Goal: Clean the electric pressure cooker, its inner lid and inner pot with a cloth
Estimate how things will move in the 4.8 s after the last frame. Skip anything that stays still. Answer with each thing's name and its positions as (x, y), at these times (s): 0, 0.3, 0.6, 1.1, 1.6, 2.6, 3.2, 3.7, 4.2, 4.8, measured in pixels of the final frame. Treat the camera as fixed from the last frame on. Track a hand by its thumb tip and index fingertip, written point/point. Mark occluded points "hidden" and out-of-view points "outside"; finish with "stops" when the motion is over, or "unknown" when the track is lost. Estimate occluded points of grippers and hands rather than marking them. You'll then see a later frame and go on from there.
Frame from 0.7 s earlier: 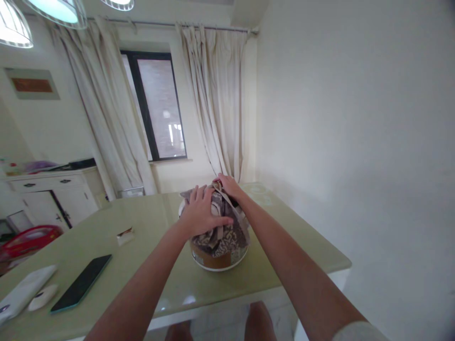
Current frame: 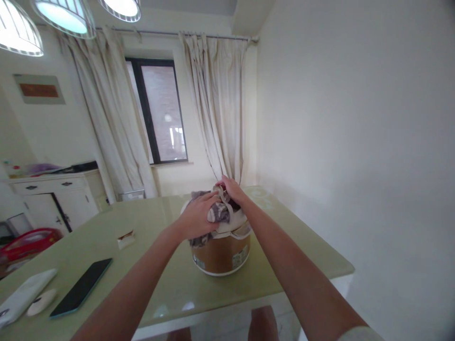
grey patterned cloth: (213, 214) (216, 218) (227, 221) (224, 215) (222, 215) (223, 214) (213, 218) (221, 210) (214, 209) (228, 212)
left hand: (214, 213)/(216, 190) (225, 223)/(220, 209) (234, 228)/(234, 211) (233, 214)/(232, 205) (233, 213)/(231, 204) (233, 211)/(231, 202) (218, 220)/(215, 205) (238, 209)/(237, 204) (216, 202)/(213, 200) (241, 201)/(237, 197)
right hand: (222, 175)/(215, 186) (219, 175)/(214, 185) (217, 176)/(213, 185) (221, 175)/(214, 186) (220, 175)/(214, 187) (216, 186)/(215, 185) (216, 176)/(212, 186) (223, 169)/(215, 181) (225, 169)/(217, 180) (238, 166)/(224, 176)

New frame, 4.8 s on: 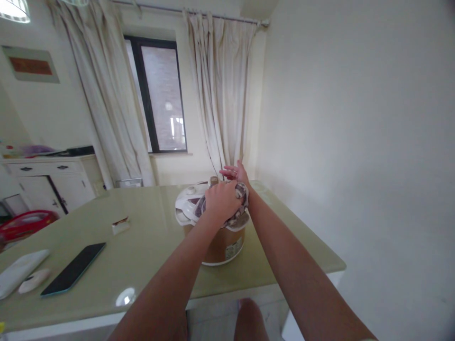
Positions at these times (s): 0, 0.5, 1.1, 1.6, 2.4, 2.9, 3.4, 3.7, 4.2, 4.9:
grey patterned cloth: (224, 205) (202, 202) (225, 207) (198, 213) (226, 259) (232, 247) (234, 223) (226, 227) (235, 215) (231, 211)
left hand: (239, 194)/(235, 190) (202, 197)/(200, 191) (229, 203)/(231, 194) (202, 216)/(197, 207) (232, 274)/(238, 272) (234, 253)/(240, 249) (243, 246)/(247, 229) (229, 247)/(234, 232) (240, 218)/(247, 208) (239, 208)/(246, 197)
right hand: (238, 159)/(223, 168) (208, 179)/(206, 180) (222, 162)/(212, 176) (221, 163)/(210, 176) (215, 166)/(206, 178) (221, 163)/(209, 178) (221, 161)/(209, 177) (221, 163)/(210, 178) (216, 166)/(210, 178) unknown

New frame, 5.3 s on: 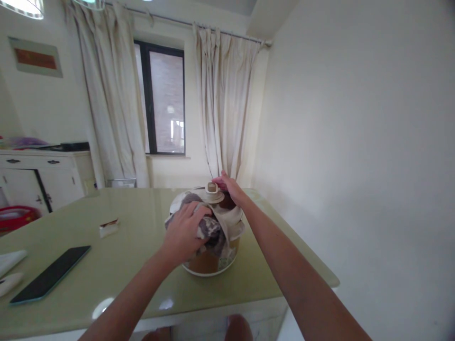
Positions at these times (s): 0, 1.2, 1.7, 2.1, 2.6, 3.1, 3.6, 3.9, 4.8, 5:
grey patterned cloth: (210, 227) (171, 252) (208, 263) (207, 262) (158, 246) (165, 234) (208, 264) (218, 236) (213, 224) (218, 263)
left hand: (204, 230)/(210, 215) (178, 248)/(171, 241) (209, 278)/(212, 269) (212, 277)/(219, 272) (158, 234)/(151, 227) (168, 224)/(168, 225) (218, 279)/(220, 280) (237, 257)/(241, 255) (218, 248)/(223, 230) (222, 286)/(227, 282)
right hand: (221, 170)/(211, 182) (219, 172)/(208, 182) (203, 191)/(202, 187) (197, 193)/(204, 189) (182, 187)/(190, 186) (189, 194)/(198, 190) (192, 188)/(204, 192) (207, 172)/(206, 190) (212, 169)/(205, 187) (212, 170)/(206, 187)

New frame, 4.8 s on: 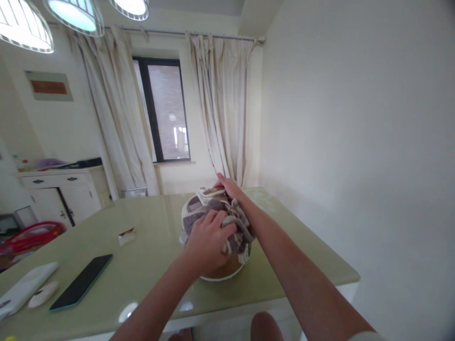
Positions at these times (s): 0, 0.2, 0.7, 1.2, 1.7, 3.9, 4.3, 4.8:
grey patterned cloth: (224, 225) (232, 263) (191, 267) (204, 254) (219, 240) (191, 243) (219, 239) (235, 264)
left hand: (230, 248)/(234, 231) (239, 286)/(243, 281) (194, 275)/(192, 263) unknown
right hand: (217, 172)/(213, 190) (218, 173)/(214, 190) (215, 176)/(214, 189) (216, 175)/(214, 189) (216, 176)/(215, 189) (204, 184)/(217, 186) (205, 180)/(213, 184) (218, 177)/(218, 187)

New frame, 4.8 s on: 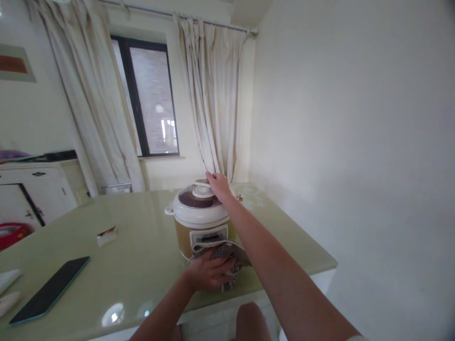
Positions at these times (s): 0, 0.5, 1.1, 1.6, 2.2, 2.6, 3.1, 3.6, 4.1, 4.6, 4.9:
grey patterned cloth: (223, 260) (208, 230) (215, 228) (193, 201) (190, 207) (211, 226) (197, 254) (177, 255) (187, 238) (213, 222) (219, 209)
left hand: (226, 276)/(229, 276) (213, 244)/(216, 243) (223, 259)/(230, 250) (198, 197)/(202, 189) (197, 199)/(193, 191) (209, 245)/(213, 231) (195, 267)/(201, 260) (178, 247)/(175, 242) (191, 242)/(185, 235) (216, 239)/(220, 231) (232, 208)/(229, 200)
right hand: (207, 172)/(207, 183) (208, 172)/(206, 182) (211, 171)/(206, 180) (216, 170)/(209, 177) (214, 170)/(207, 178) (215, 170)/(208, 179) (215, 171)/(209, 178) (214, 171)/(208, 178) (214, 172)/(208, 179) (210, 171)/(206, 179) (204, 177)/(208, 181)

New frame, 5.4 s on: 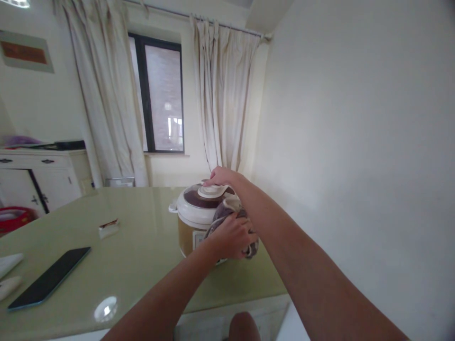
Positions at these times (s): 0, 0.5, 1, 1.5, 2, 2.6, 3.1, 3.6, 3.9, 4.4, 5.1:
grey patterned cloth: (233, 225) (204, 242) (181, 251) (210, 241) (227, 244) (181, 263) (193, 218) (221, 207) (226, 223) (182, 251) (181, 250)
left hand: (245, 250)/(249, 238) (202, 259)/(205, 245) (177, 236)/(177, 236) (215, 262)/(217, 254) (233, 271)/(238, 248) (181, 246)/(180, 246) (199, 230)/(193, 216) (236, 222)/(238, 213) (232, 244)/(242, 236) (179, 243)/(176, 234) (184, 246)/(179, 234)
right hand: (203, 187)/(213, 181) (201, 188)/(210, 181) (200, 182)/(209, 181) (201, 181)/(210, 181) (201, 182)/(210, 182) (201, 181)/(210, 181) (212, 169)/(212, 180) (234, 166)/(230, 176) (233, 192)/(233, 191) (199, 180)/(206, 181) (199, 185)/(208, 181)

